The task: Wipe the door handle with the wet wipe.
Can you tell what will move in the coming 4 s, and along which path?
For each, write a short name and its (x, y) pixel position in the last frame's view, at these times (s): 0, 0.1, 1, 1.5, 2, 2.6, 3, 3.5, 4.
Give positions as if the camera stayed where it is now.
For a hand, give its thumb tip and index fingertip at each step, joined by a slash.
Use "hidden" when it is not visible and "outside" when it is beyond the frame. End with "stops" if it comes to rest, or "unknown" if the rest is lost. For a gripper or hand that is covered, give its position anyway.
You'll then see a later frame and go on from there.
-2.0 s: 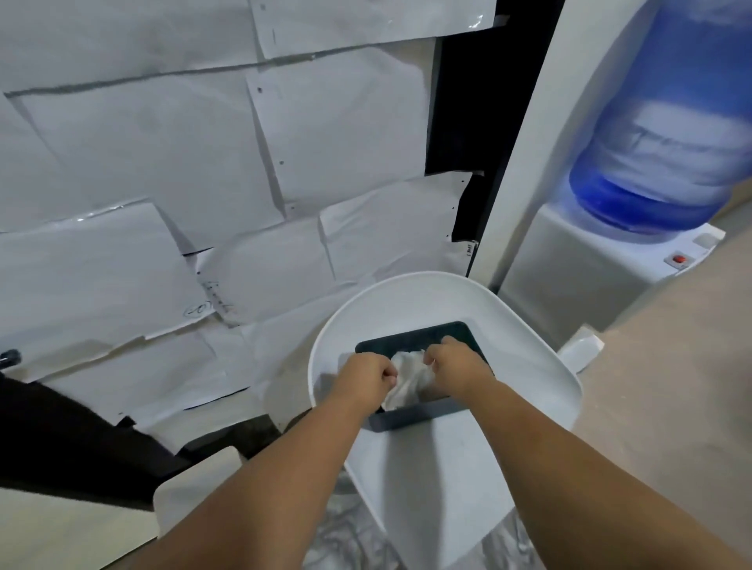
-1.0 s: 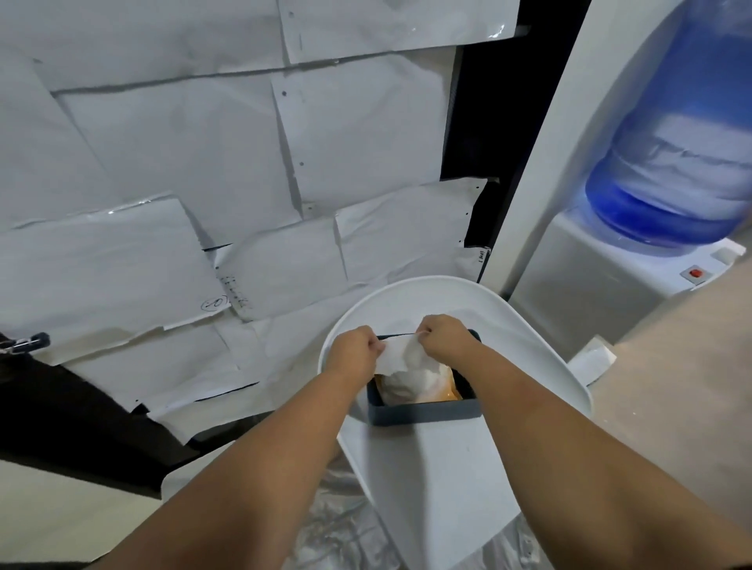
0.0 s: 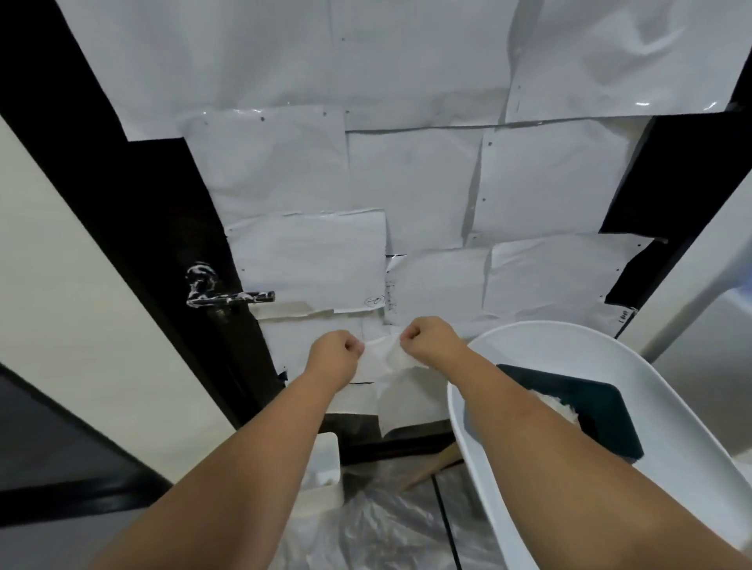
white wet wipe: (383, 356) (361, 352) (236, 300) (229, 299) (213, 300) (217, 296) hidden hidden hidden
left hand: (356, 341)/(357, 349) (335, 337)/(338, 345) (220, 292)/(228, 290) (93, 202)/(63, 164) (74, 159)/(13, 136) stops
right hand: (409, 339)/(404, 342) (393, 339)/(386, 334) (271, 292)/(272, 294) (268, 303)/(256, 303) (260, 313)/(241, 307) (268, 316)/(247, 312) (266, 321)/(245, 314) (266, 322)/(234, 313) (287, 323)/(262, 315)

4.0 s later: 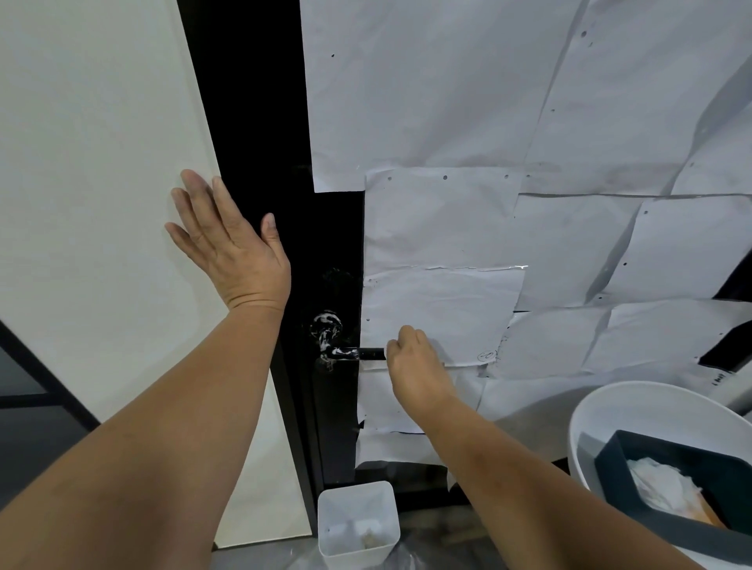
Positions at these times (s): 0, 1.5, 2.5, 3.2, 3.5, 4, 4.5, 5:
white wet wipe: hidden (362, 352) (355, 353) (358, 352) (347, 352) (345, 351) (340, 350) (339, 352)
left hand: (259, 209)/(207, 182) (262, 226)/(212, 198) stops
right hand: (430, 384)/(404, 374) (392, 362)/(377, 363) (389, 365)/(370, 363) (391, 364)/(370, 350) (381, 368)/(359, 360) (382, 371)/(362, 366) (379, 371)/(362, 371) (377, 378)/(358, 371)

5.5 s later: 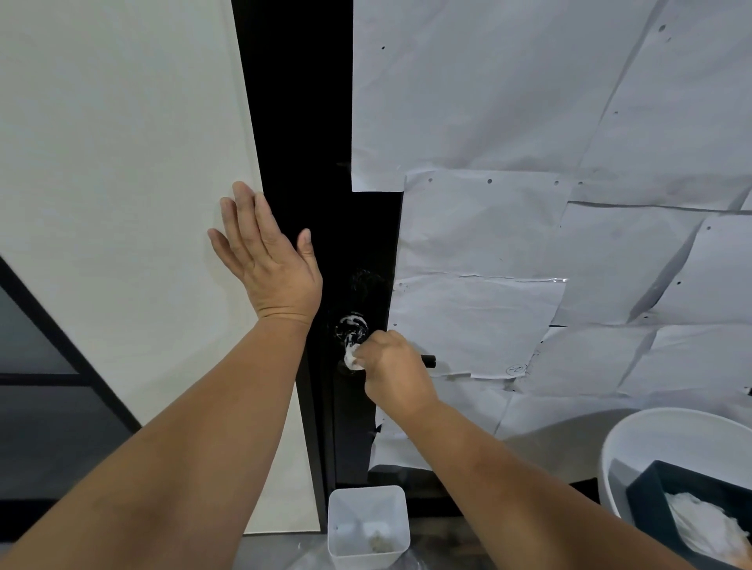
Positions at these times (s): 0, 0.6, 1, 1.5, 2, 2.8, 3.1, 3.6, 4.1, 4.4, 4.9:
white wet wipe: (353, 357) (351, 357) (363, 359) (369, 361) (379, 346) (374, 361) (379, 364) (366, 371) (359, 369) (354, 368) (335, 358)
right hand: (388, 373)/(364, 367) (382, 371)/(356, 362) (395, 375)/(374, 369) (399, 380)/(378, 365) (392, 343)/(387, 340) (397, 371)/(364, 350) (390, 365)/(386, 356) (378, 362)/(376, 367) (358, 364)/(368, 358) (372, 372)/(363, 361) (353, 359)/(352, 360)

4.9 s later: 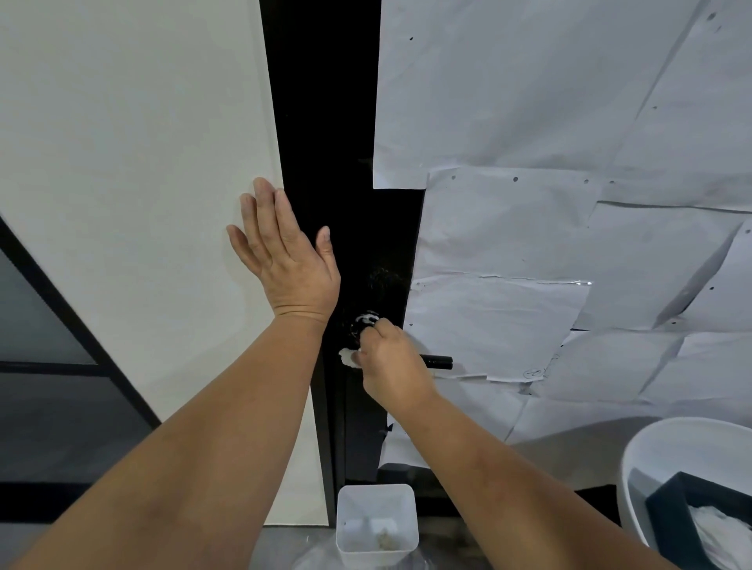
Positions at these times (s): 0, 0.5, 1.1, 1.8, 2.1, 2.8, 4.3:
white wet wipe: (350, 357) (362, 338) (364, 339) (375, 331) (369, 332) (362, 337) (371, 347)
right hand: (368, 358)/(367, 359) (385, 340)/(368, 326) (395, 356)/(372, 345) (385, 343)/(385, 357) (379, 345)/(374, 349) (375, 342)/(368, 339) (379, 338)/(375, 338)

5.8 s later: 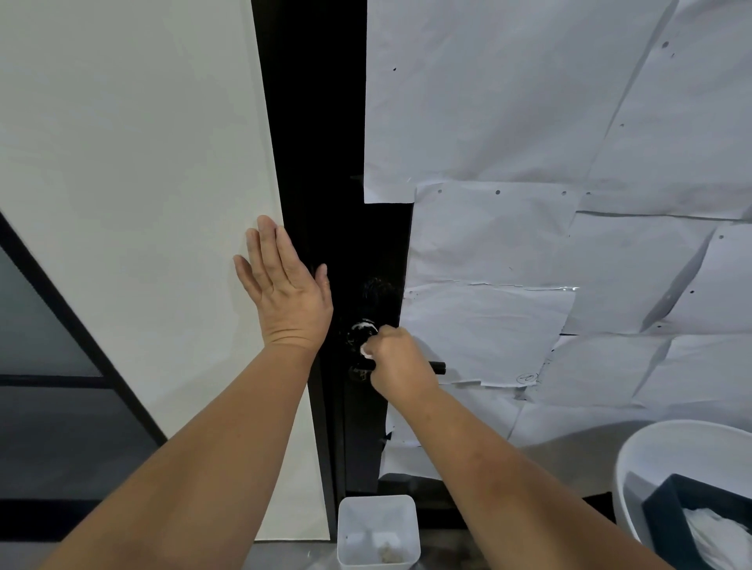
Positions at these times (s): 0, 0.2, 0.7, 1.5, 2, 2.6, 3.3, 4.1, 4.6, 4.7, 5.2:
white wet wipe: (367, 350) (365, 349) hidden hidden (375, 354) hidden hidden hidden hidden hidden (374, 364)
left hand: (318, 259)/(272, 228) (317, 260)/(271, 230) (318, 262)/(272, 233) (318, 264)/(273, 234) (320, 279)/(291, 293) (320, 290)/(296, 321) (316, 293)/(296, 324) (319, 291)/(296, 325) (321, 283)/(286, 301) (318, 273)/(285, 278) (311, 233)/(282, 197)
right hand: (394, 363)/(372, 355) (387, 358)/(367, 349) (374, 368)/(350, 358) (396, 369)/(389, 374) (394, 373)/(380, 372) (415, 368)/(399, 361) (405, 368)/(395, 359) (408, 374)/(391, 360) (418, 371)/(404, 356) (408, 371)/(394, 355) (400, 375)/(383, 371)

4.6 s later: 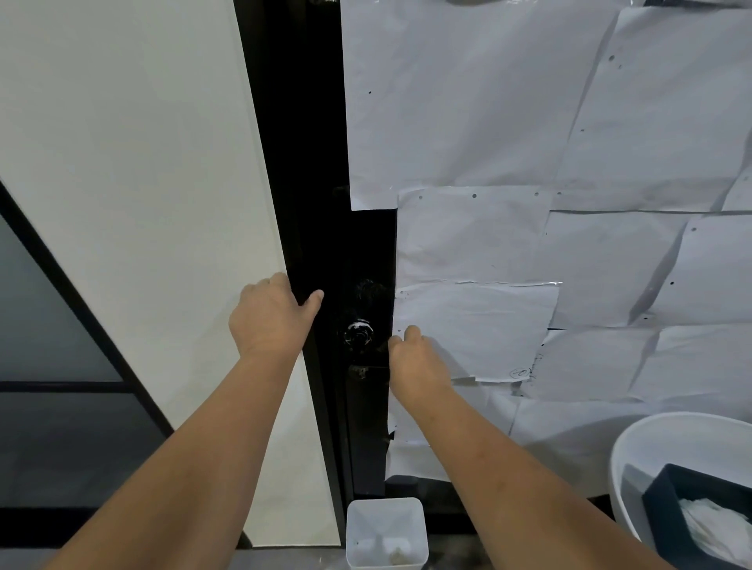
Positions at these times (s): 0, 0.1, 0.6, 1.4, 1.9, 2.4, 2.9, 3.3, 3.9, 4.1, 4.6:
white wet wipe: hidden hidden (368, 360) (421, 362) (438, 367) (364, 371) (383, 358) (379, 358) (359, 359) (365, 360) (378, 363)
left hand: (315, 285)/(284, 302) (312, 276)/(282, 281) (304, 239)/(277, 208) (301, 241)/(279, 211) (301, 242)/(277, 212) (301, 246)/(275, 213) (309, 265)/(284, 238) (318, 304)/(281, 272) (321, 320)/(280, 281) stops
right hand: (410, 366)/(396, 352) (400, 365)/(387, 351) (393, 369)/(377, 366) (443, 368)/(428, 370) (435, 376)/(428, 371) (375, 375)/(370, 368) (405, 369)/(392, 368) (402, 372)/(387, 365) (381, 369)/(365, 365) (392, 378)/(374, 375) (398, 378)/(385, 373)

